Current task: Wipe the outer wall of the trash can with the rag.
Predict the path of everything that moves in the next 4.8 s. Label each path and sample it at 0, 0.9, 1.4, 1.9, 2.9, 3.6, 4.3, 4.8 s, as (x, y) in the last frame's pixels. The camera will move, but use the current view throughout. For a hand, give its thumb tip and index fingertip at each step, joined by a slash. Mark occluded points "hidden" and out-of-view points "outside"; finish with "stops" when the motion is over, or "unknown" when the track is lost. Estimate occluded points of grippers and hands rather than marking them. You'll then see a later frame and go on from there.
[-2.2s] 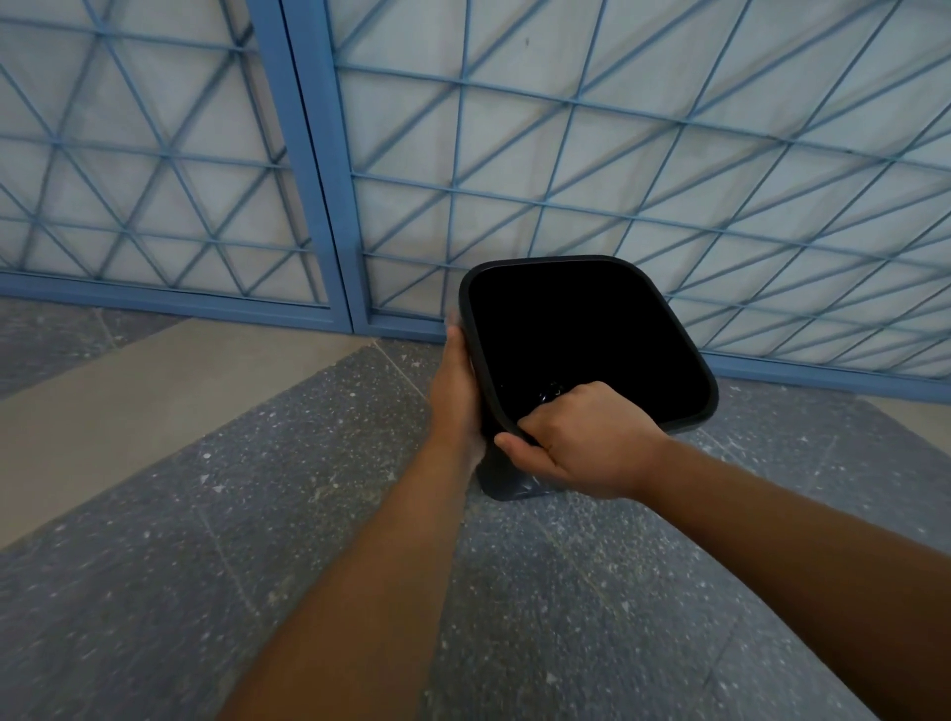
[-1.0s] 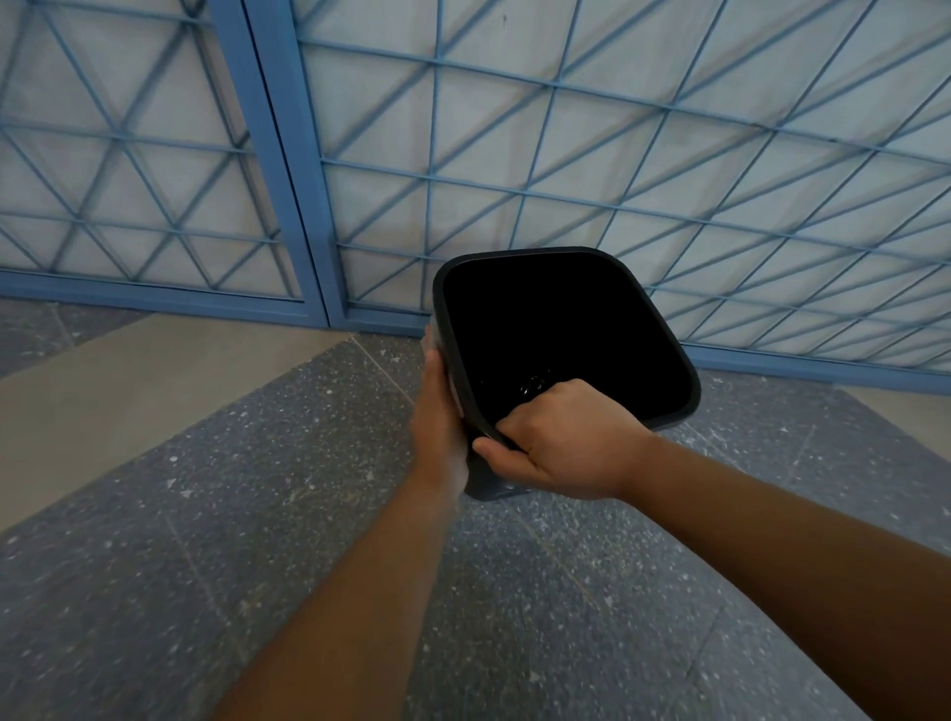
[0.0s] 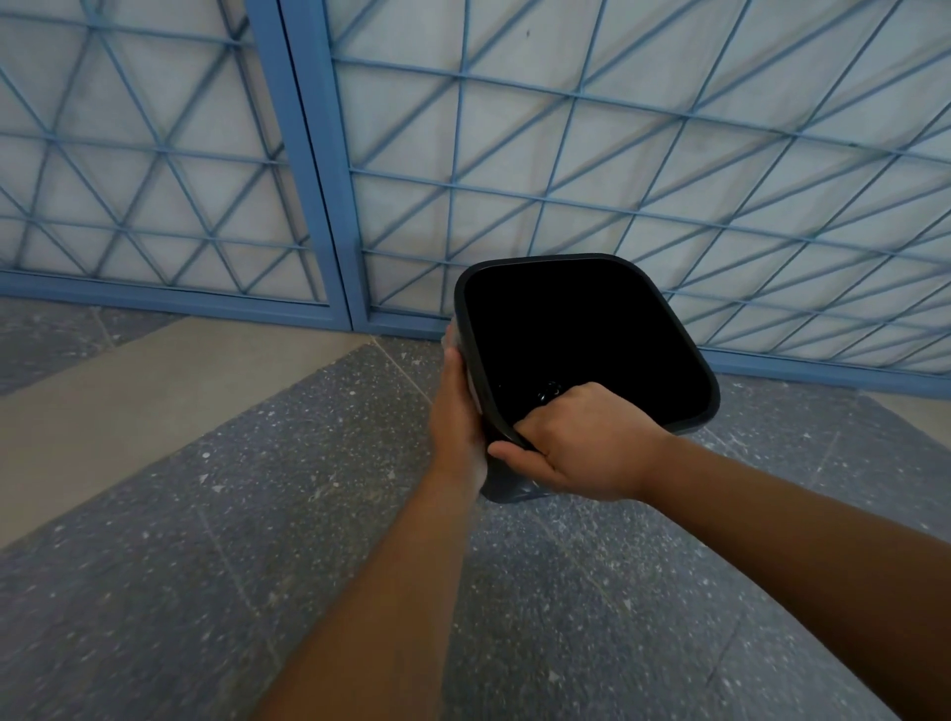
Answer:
gray rag: (462, 366) (470, 386) (448, 342) (470, 406) (460, 379) (447, 347) (443, 345) (473, 455)
left hand: (458, 340)/(490, 332) (458, 353)/(479, 340) (459, 327)/(478, 324) (473, 350)/(473, 348) (462, 339)/(477, 338) (474, 324)/(479, 322) (465, 325)/(473, 320) (455, 421)/(474, 402)

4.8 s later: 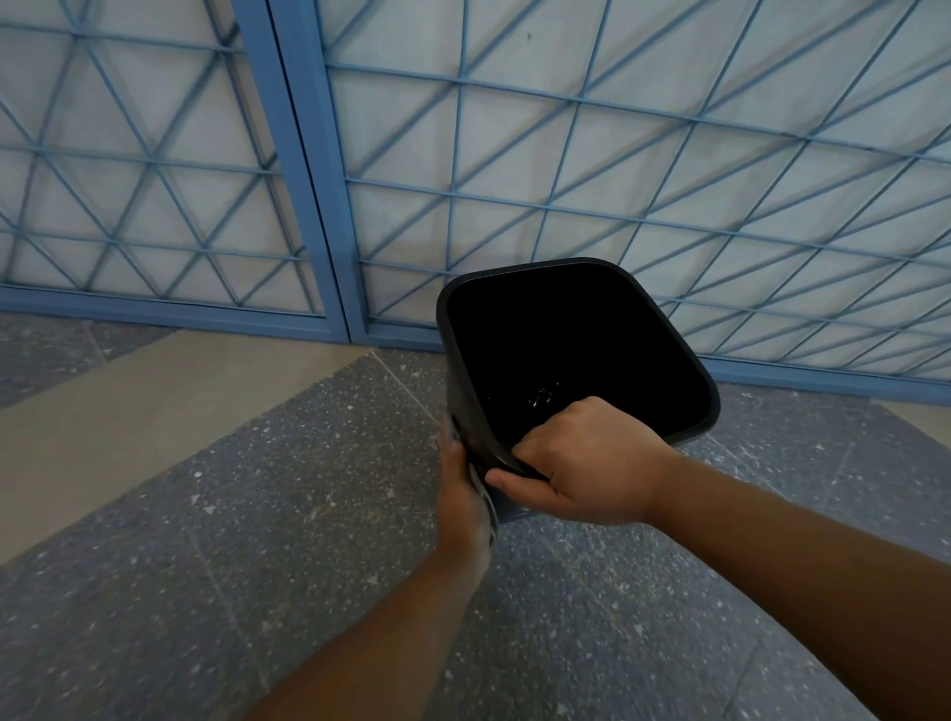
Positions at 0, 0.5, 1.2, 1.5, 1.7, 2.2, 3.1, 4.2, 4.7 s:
black square trash can: (569, 373) (564, 369) (557, 371) (558, 373) (557, 372) (556, 370) (553, 371) (551, 366) (552, 360)
gray rag: (475, 473) (455, 425) (447, 425) (455, 433) (458, 422) (452, 433) (455, 424) (452, 419) (458, 427)
left hand: (456, 438)/(475, 416) (440, 385)/(466, 390) (463, 408)/(466, 391) (458, 397)/(474, 381) (447, 380)/(451, 373) (448, 404)/(474, 395) (440, 394)/(464, 378) (447, 399)/(462, 375) (445, 389)/(482, 384)
right hand: (487, 468)/(549, 480) (489, 464)/(544, 479) (486, 466)/(542, 481) (483, 466)/(539, 482) (481, 463)/(533, 481) (477, 459)/(536, 478) (476, 459)/(531, 478) (474, 453)/(531, 470) (474, 448)/(527, 464)

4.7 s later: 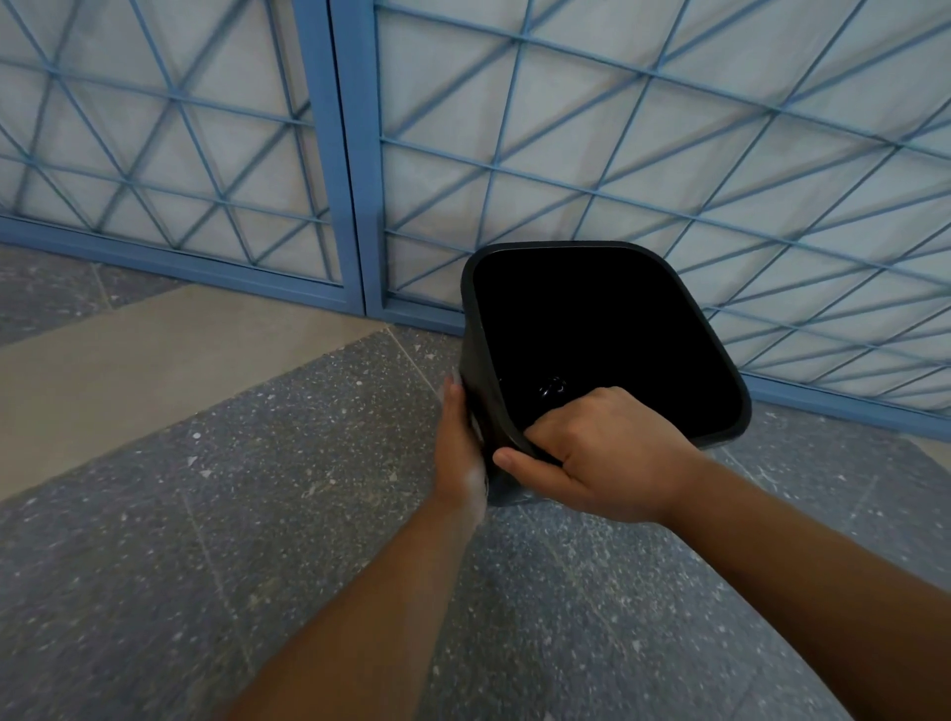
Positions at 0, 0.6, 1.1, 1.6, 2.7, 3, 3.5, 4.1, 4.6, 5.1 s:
black square trash can: (591, 360) (596, 358) (600, 356) (600, 356) (588, 354) (588, 357) (580, 359) (592, 361) (575, 367) (596, 395)
gray rag: (471, 416) (475, 411) (477, 396) (476, 411) (473, 427) (482, 365) (470, 371) (480, 364) (468, 412) (430, 393)
left hand: (463, 375)/(501, 374) (467, 376)/(501, 369) (472, 343)/(489, 348) (464, 364)/(487, 351) (467, 387)/(484, 376) (460, 333)/(498, 312) (456, 342)/(509, 337) (458, 335)/(460, 303) (451, 370)/(501, 377) (414, 357)/(437, 357)
right hand: (497, 447)/(549, 469) (505, 436)/(563, 464) (505, 436)/(558, 461) (506, 435)/(558, 464) (503, 438)/(559, 462) (500, 439)/(554, 464) (503, 442)/(560, 464) (500, 446)/(553, 466) (500, 445)/(561, 463) (522, 433)/(540, 452)

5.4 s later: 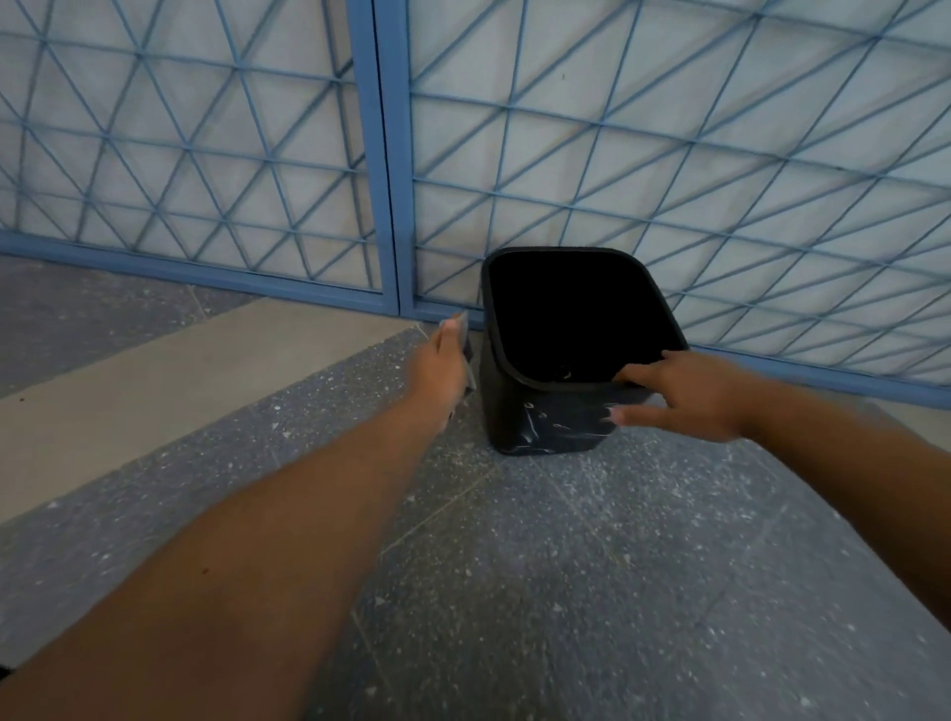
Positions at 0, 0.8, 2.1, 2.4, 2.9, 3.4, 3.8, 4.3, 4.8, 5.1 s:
black square trash can: (574, 345) (622, 365) (604, 349) (604, 349) (599, 352) (603, 352) (600, 352) (596, 353) (591, 355) (586, 355)
gray rag: (465, 354) (455, 369) (518, 350) (513, 317) (513, 336) (522, 356) (513, 335) (521, 367) (503, 333) (499, 345)
left hand: (455, 319)/(467, 324) (434, 333)/(447, 345) (509, 316)/(525, 307) (511, 311)/(546, 308) (517, 323)/(532, 321) (512, 336)/(536, 332) (508, 315)/(522, 313) (513, 343)/(516, 333) (504, 314)/(521, 313) (490, 320)/(505, 313)
right hand: (611, 409)/(607, 390) (545, 343)/(576, 374) (704, 338)/(708, 296) (704, 342)/(707, 299) (693, 344)/(699, 299) (694, 344)/(702, 297) (690, 342)/(699, 299) (687, 340)/(691, 295) (685, 342)/(690, 296) (645, 305)/(692, 274)

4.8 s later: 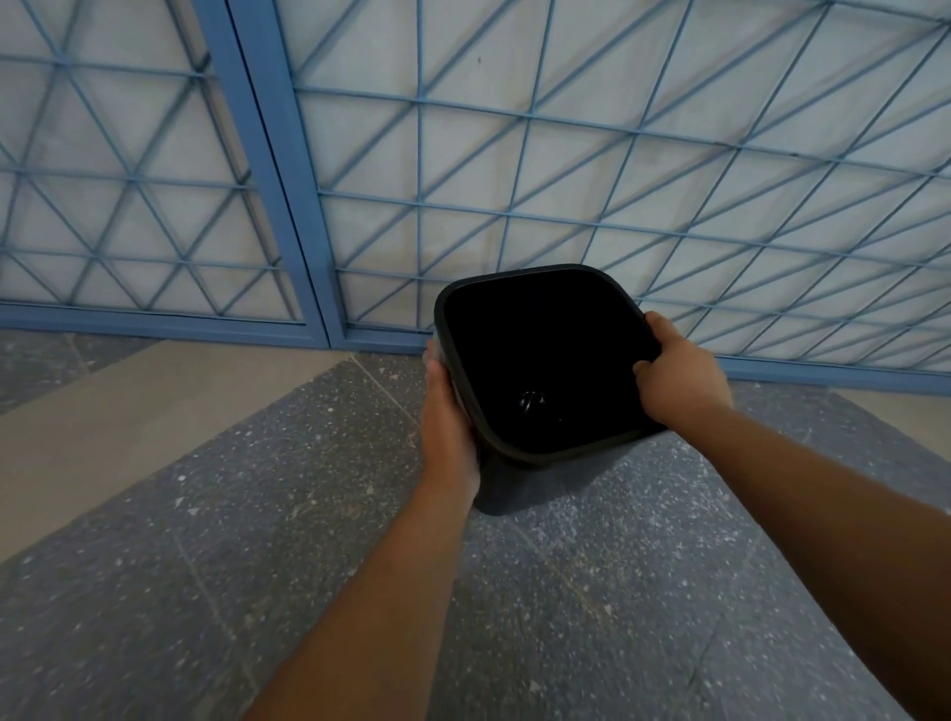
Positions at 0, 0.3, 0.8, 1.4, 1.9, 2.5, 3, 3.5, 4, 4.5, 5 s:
gray rag: (441, 367) (438, 382) (440, 357) (439, 373) (434, 378) (433, 377) (424, 370) (425, 368) (425, 382) (417, 324) (421, 369)
left hand: (439, 347)/(462, 340) (424, 355)/(444, 342) (441, 349)/(484, 343) (434, 359)/(469, 356) (446, 364)/(467, 355) (435, 364)/(458, 354) (432, 364)/(457, 342) (421, 357)/(454, 347) (428, 370)/(456, 363) (419, 325)/(455, 331) (421, 360)/(459, 346)
right hand: (648, 361)/(648, 308) (600, 327)/(648, 285) (463, 448)/(518, 474) (462, 451)/(513, 473) (466, 455)/(510, 470) (455, 451)/(509, 469) (449, 444)/(501, 465) (443, 443)/(498, 465) (443, 444)/(494, 465) (444, 443)/(500, 464) (443, 446)/(489, 463)

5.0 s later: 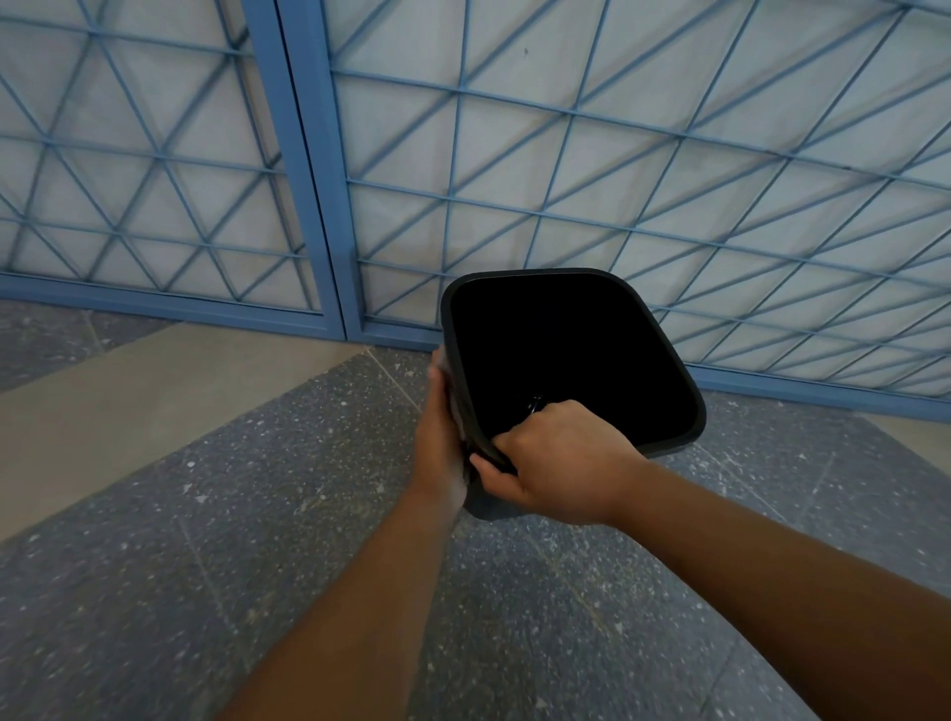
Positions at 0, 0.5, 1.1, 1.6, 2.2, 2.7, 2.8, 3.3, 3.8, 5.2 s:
gray rag: (443, 369) (439, 368) (437, 369) (452, 407) (445, 364) (431, 349) (438, 366) (440, 370) (435, 359) (432, 351)
left hand: (443, 359)/(482, 347) (448, 367)/(471, 348) (455, 349)/(466, 349) (450, 386)/(477, 374) (452, 329)/(472, 323) (449, 332)/(474, 331) (455, 353)/(468, 332) (450, 353)/(473, 351) (446, 351)/(461, 335) (439, 340)/(452, 323)

